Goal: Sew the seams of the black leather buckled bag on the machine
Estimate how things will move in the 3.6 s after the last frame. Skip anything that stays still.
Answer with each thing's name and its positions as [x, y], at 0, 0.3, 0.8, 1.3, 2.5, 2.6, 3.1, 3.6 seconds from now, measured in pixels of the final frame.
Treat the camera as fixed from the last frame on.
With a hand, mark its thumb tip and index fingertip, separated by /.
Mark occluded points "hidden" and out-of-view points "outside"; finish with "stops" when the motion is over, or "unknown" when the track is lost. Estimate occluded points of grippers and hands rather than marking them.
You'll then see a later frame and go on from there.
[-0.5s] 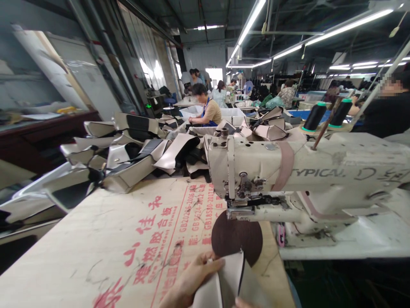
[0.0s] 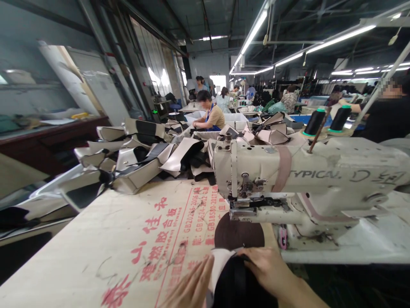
black and beige leather buckled bag: [234, 282] [225, 284] [233, 279] [235, 276] [228, 288] [229, 287] [230, 278] [229, 279]
right hand: [244, 263]/[238, 261] [245, 259]/[235, 258] [252, 258]/[237, 253] [246, 258]/[239, 262] [242, 253]/[238, 256] [242, 253]/[237, 255] [240, 244]/[232, 241] [241, 244]/[237, 246]

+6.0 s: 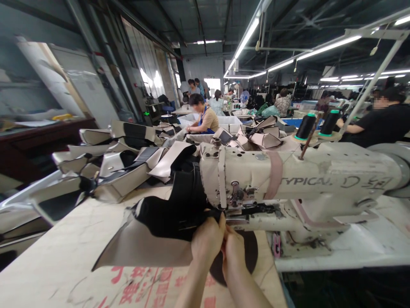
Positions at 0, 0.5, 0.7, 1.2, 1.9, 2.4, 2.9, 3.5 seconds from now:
right hand: [220, 226]/[217, 228] [221, 222]/[217, 226] [221, 222]/[218, 226] [224, 222]/[222, 227] [249, 227]/[249, 232] [335, 250]/[335, 230] [319, 247]/[317, 236] [222, 220]/[220, 230]

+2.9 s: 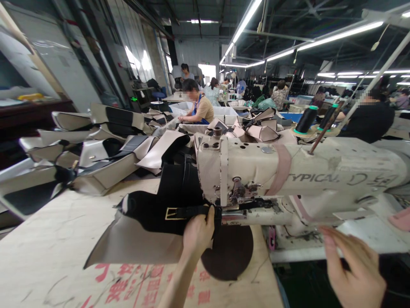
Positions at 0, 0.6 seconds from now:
right hand: [319, 244]/[318, 233] [218, 216]/[216, 227]

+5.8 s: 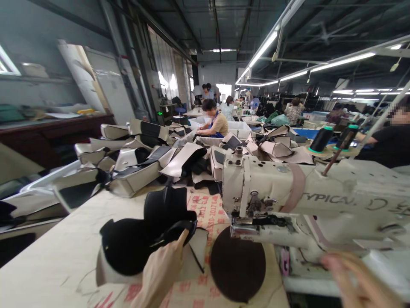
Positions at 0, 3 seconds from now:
black and beige leather buckled bag: [149, 238] outside
right hand: [308, 266]/[301, 255] outside/[239, 274]

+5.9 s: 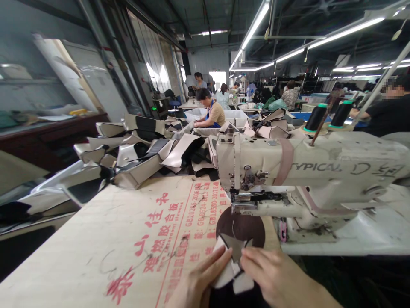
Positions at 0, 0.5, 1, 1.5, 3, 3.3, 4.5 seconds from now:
black and beige leather buckled bag: [232, 281] [243, 274] [244, 268] [244, 273] [240, 281] [236, 276] [206, 219]
left hand: [209, 280]/[232, 248] [229, 266]/[241, 253] [237, 263]/[245, 254] [248, 244]/[234, 254] [231, 256]/[238, 249] [221, 239]/[226, 248] unknown
right hand: [254, 267]/[241, 260] [262, 255]/[246, 254] [260, 260]/[247, 255] [257, 256]/[255, 262] [253, 247]/[250, 250] [248, 244]/[244, 246] [230, 203]/[224, 208]

